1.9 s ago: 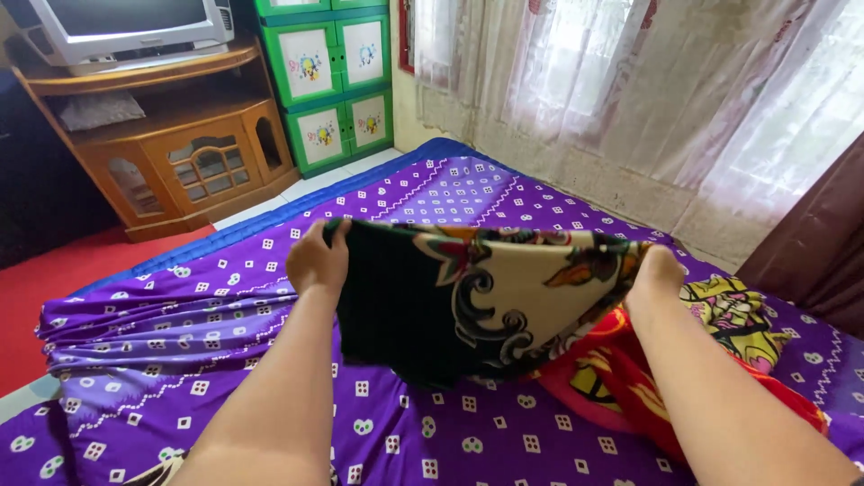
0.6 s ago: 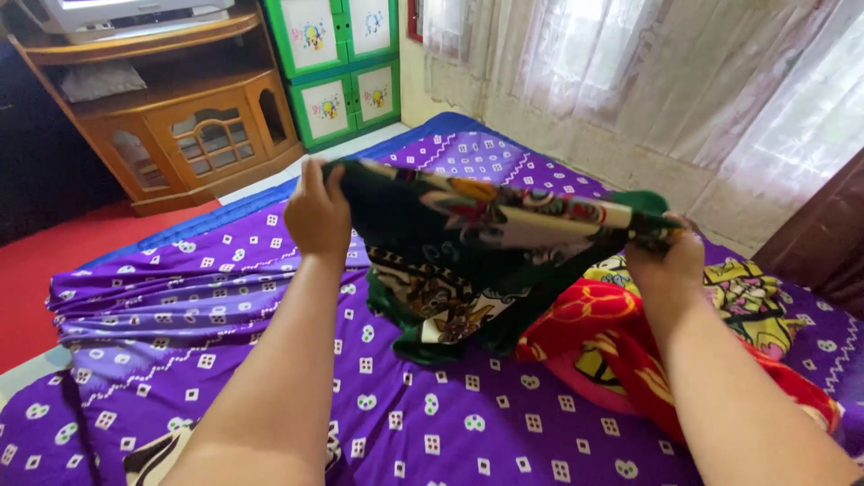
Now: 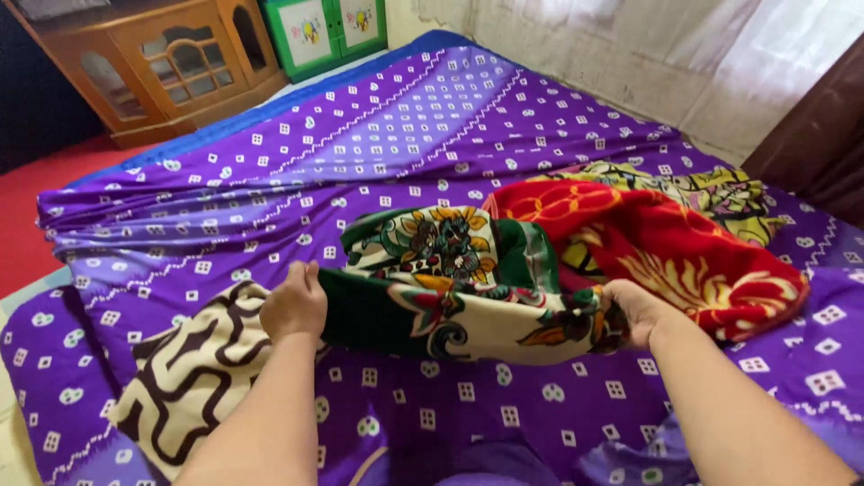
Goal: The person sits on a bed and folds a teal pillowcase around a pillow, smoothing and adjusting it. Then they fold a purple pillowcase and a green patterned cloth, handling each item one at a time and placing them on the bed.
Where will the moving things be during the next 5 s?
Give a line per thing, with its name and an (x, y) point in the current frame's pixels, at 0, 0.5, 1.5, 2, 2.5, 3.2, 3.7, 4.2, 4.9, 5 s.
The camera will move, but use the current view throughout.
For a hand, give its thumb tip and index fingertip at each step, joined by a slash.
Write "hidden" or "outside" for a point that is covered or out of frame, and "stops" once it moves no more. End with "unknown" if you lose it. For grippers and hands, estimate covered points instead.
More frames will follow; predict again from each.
green floral patterned cloth: (462, 294) (456, 302) (446, 29) (445, 0) (448, 133) outside (452, 320) (450, 318) (443, 296) (442, 296)
left hand: (319, 264)/(312, 284) (349, 318)/(342, 310) outside outside outside outside (279, 287)/(267, 284) (308, 313)/(298, 313) (337, 297)/(333, 308) (337, 298)/(333, 310)
right hand: (599, 311)/(585, 308) (588, 320)/(577, 295) outside outside outside outside (632, 305)/(620, 289) (603, 311)/(592, 294) (558, 289)/(555, 275) (557, 286)/(552, 269)

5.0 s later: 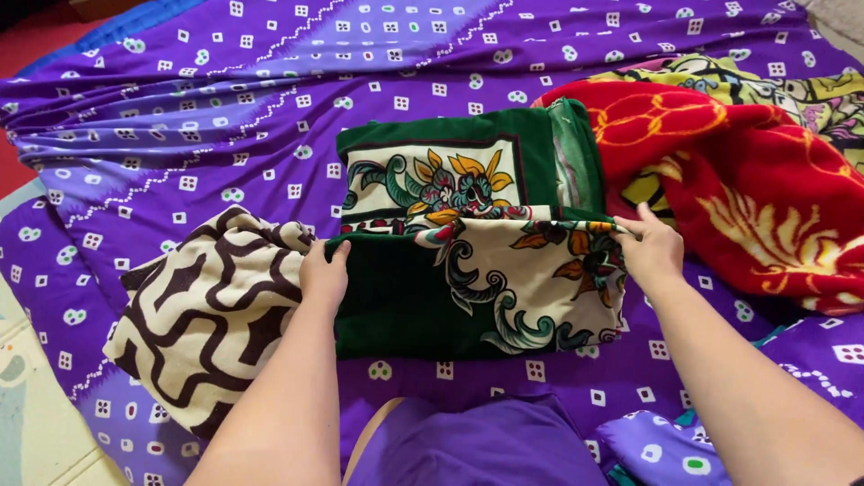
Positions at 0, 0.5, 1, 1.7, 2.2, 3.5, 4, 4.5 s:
green floral patterned cloth: (473, 243) (475, 247) (476, 246) (472, 245) (468, 233) (460, 248) (510, 153) (544, 81)
left hand: (344, 242)/(340, 254) (368, 255)/(372, 243) (388, 287)/(402, 278) (436, 358)/(475, 355) (472, 249)/(468, 264) (287, 218)/(281, 216) outside outside
right hand: (617, 237)/(615, 215) (615, 251)/(610, 240) (596, 286)/(579, 281) (499, 276)/(525, 276) (497, 269)/(497, 269) (680, 253)/(677, 242) outside outside

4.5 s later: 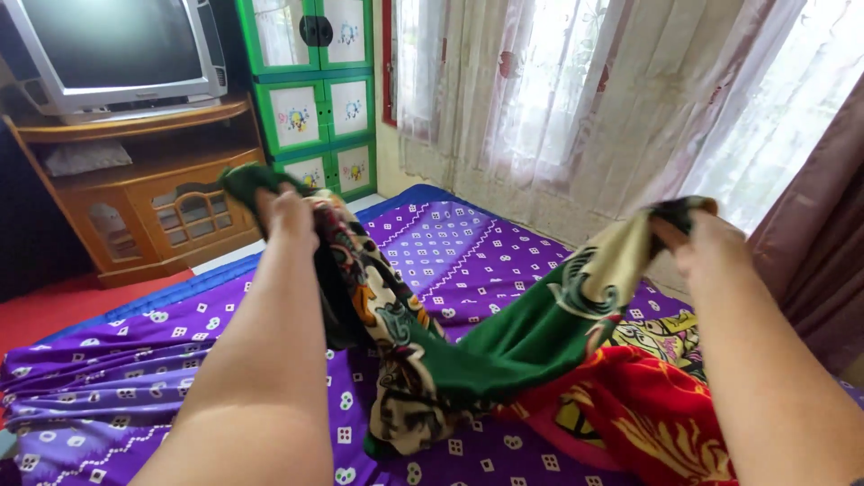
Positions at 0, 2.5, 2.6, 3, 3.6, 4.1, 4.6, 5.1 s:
green floral patterned cloth: (473, 354) (447, 421) (447, 425) (449, 419) (442, 410) (447, 409) (456, 417) (452, 405)
left hand: (282, 189)/(278, 189) (235, 397)/(241, 403) (256, 399)/(252, 409) (431, 422)/(391, 377) (532, 390)/(528, 384) (543, 362)/(541, 359) (571, 436)/(552, 372) (572, 481)/(589, 386)
right hand: (663, 219)/(690, 227) (655, 374)/(646, 369) (612, 379)/(619, 378) (559, 390)/(559, 381) (558, 440)/(563, 435) outside/(595, 474) (591, 468)/(589, 463) (574, 433)/(575, 432)

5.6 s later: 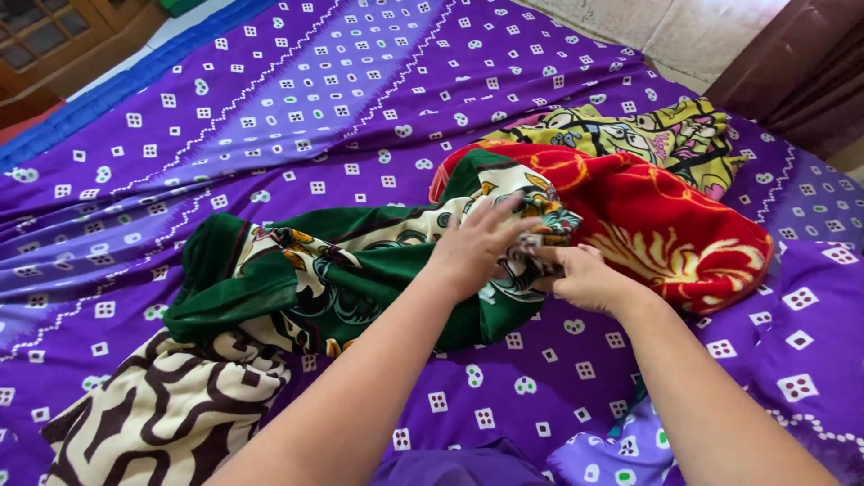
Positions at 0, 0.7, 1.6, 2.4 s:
green floral patterned cloth: (389, 267) (384, 268) (354, 267) (357, 274)
left hand: (510, 275)/(528, 234) (529, 313)/(527, 289) (458, 290)/(463, 252) (504, 289)/(463, 239)
right hand: (532, 286)/(528, 264) (558, 281)/(534, 254) (548, 246)/(537, 238) (485, 257)/(489, 257)

